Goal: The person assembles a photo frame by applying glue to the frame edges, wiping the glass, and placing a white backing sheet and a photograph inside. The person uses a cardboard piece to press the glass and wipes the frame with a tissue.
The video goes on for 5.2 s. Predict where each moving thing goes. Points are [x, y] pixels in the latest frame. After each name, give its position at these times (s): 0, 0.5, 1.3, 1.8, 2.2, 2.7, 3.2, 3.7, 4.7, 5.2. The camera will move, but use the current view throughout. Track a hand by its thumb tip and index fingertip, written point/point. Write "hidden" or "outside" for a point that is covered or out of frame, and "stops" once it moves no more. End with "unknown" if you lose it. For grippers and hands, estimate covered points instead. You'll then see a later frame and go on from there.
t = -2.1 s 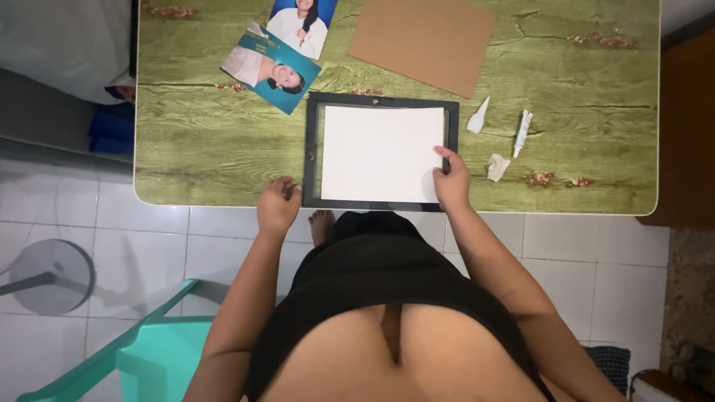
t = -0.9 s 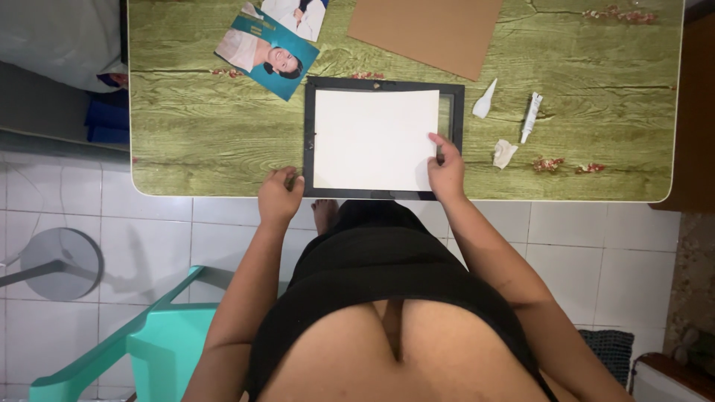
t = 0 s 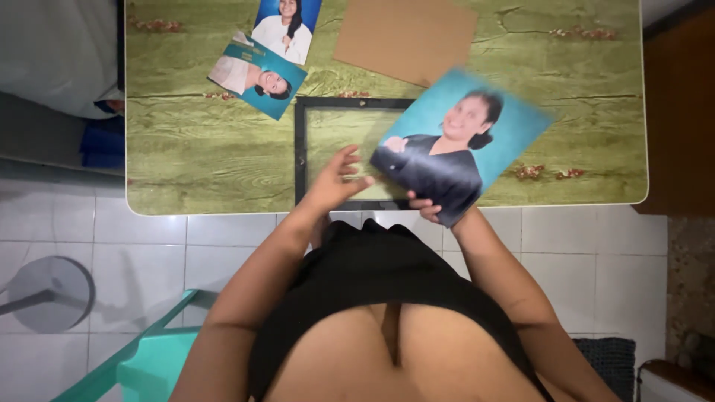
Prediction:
large portrait photo with white back: [458, 143] [443, 151] [378, 149] stops
left hand: [370, 184]/[354, 149] [375, 177]/[388, 169] [356, 184]/[367, 181] [364, 185]/[374, 183] [363, 186]/[374, 183] [362, 191]/[372, 182] [360, 193]/[371, 181] [353, 174]/[338, 148] [328, 159]/[320, 148] [282, 124]/[268, 102]
right hand: [419, 184]/[406, 183] [464, 166]/[438, 162] [434, 195]/[447, 176] [452, 196]/[465, 180] [450, 199]/[454, 177] [448, 200]/[438, 179] [438, 205]/[428, 186] [439, 209]/[429, 189] [403, 197]/[394, 176] [347, 161]/[339, 140]

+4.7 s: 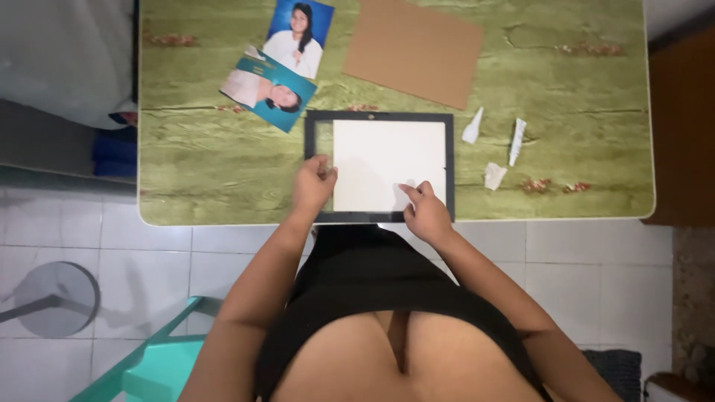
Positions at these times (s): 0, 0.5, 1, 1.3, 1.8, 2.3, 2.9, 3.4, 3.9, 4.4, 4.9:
small teal portrait photo: [268, 90] [267, 86] [259, 84] [251, 92] [249, 102] [247, 106] [252, 123] [247, 168] [234, 189] [294, 177] [221, 207]
left hand: [335, 169]/[327, 158] [289, 134]/[276, 111] [285, 117]/[282, 112] [290, 119]/[274, 113] [267, 126]/[271, 78] [266, 123]/[263, 76] [273, 124]/[253, 91] [266, 202]/[262, 164] [233, 219]/[241, 211] [247, 193]/[244, 188] [189, 208]/[165, 196]
right hand: [409, 207]/[400, 187] [354, 172]/[346, 151] [346, 191]/[338, 172] [351, 189]/[342, 169] [352, 191]/[345, 171] [355, 191]/[348, 172] [350, 192]/[344, 172] [338, 194]/[329, 176] [332, 205]/[324, 190] [357, 161]/[336, 161] [350, 204]/[342, 197]

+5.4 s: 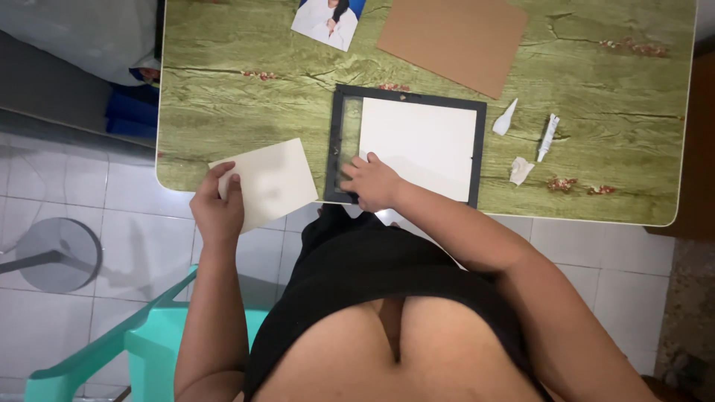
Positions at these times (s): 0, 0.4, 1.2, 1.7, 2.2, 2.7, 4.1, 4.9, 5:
large portrait photo with white back: [417, 150] [419, 147] [424, 144] [424, 144] [424, 145] [429, 143] [440, 134] stops
small teal portrait photo: [264, 185] [296, 171] [363, 164] [358, 164] [359, 165] [373, 166] [382, 154] [380, 139] [381, 139]
left hand: [230, 177]/[229, 163] [263, 165]/[258, 151] [351, 149]/[337, 131] [343, 155]/[341, 126] [347, 159]/[346, 128] [357, 195]/[363, 177] [372, 190]/[376, 153] [375, 165]/[380, 142] [375, 172]/[380, 153]
right hand: [362, 198]/[347, 188] [380, 180]/[375, 176] [391, 176]/[388, 171] [385, 180]/[380, 175] [383, 180]/[379, 174] [398, 168]/[393, 150] [458, 133]/[459, 124] [443, 141]/[446, 132] [444, 142]/[446, 132]

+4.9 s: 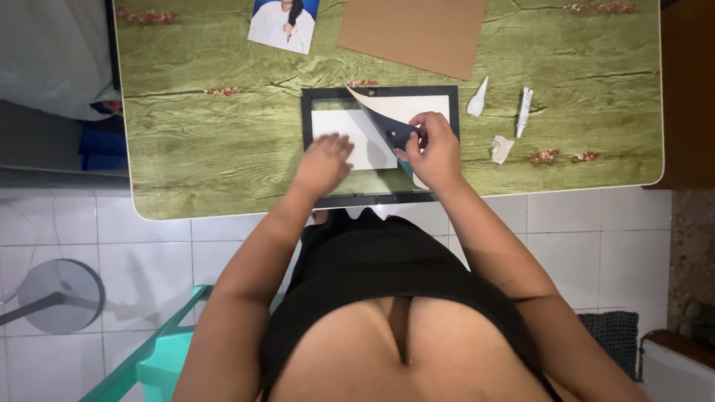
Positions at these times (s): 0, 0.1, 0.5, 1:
right hand: [413, 134]/[414, 125] [414, 135]/[415, 125] [411, 138]/[411, 128] [404, 148]/[403, 137]

